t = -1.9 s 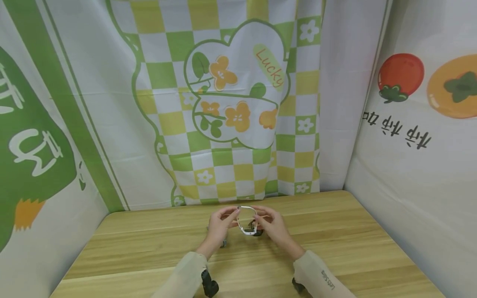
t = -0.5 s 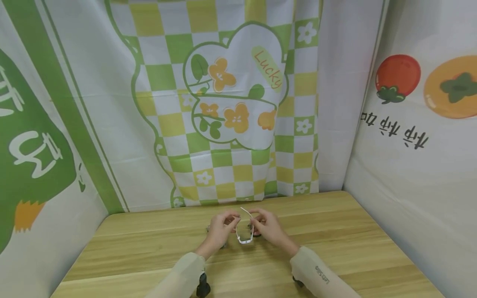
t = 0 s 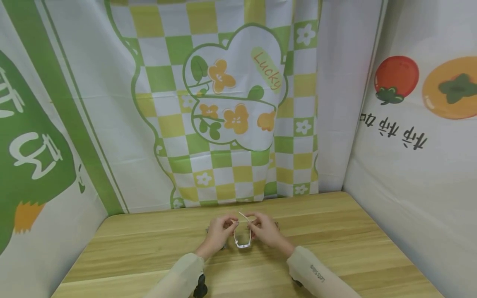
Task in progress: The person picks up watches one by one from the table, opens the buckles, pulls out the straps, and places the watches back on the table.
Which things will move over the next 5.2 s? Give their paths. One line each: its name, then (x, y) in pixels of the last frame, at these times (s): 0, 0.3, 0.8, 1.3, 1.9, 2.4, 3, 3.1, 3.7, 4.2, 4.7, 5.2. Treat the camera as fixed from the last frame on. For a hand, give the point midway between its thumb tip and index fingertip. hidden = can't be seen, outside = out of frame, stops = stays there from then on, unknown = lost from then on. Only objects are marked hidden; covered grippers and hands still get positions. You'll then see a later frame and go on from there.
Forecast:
left hand: (232, 219) (232, 221) (230, 220) (229, 219) (229, 219) (229, 220) (229, 220) (229, 219) (233, 217) (240, 216) (245, 216) (249, 218)
right hand: (240, 218) (239, 220) (238, 219) (238, 217) (237, 217) (237, 218) (237, 218) (238, 217) (246, 215) (251, 216) stops

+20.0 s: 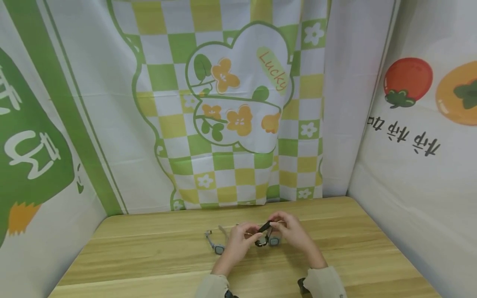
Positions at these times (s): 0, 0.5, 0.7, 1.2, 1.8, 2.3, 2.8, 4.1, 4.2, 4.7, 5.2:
right hand: (262, 221) (262, 221) (262, 220) (260, 221) (262, 220) (263, 218) (260, 220) (264, 216) (264, 215) (267, 212) (267, 209)

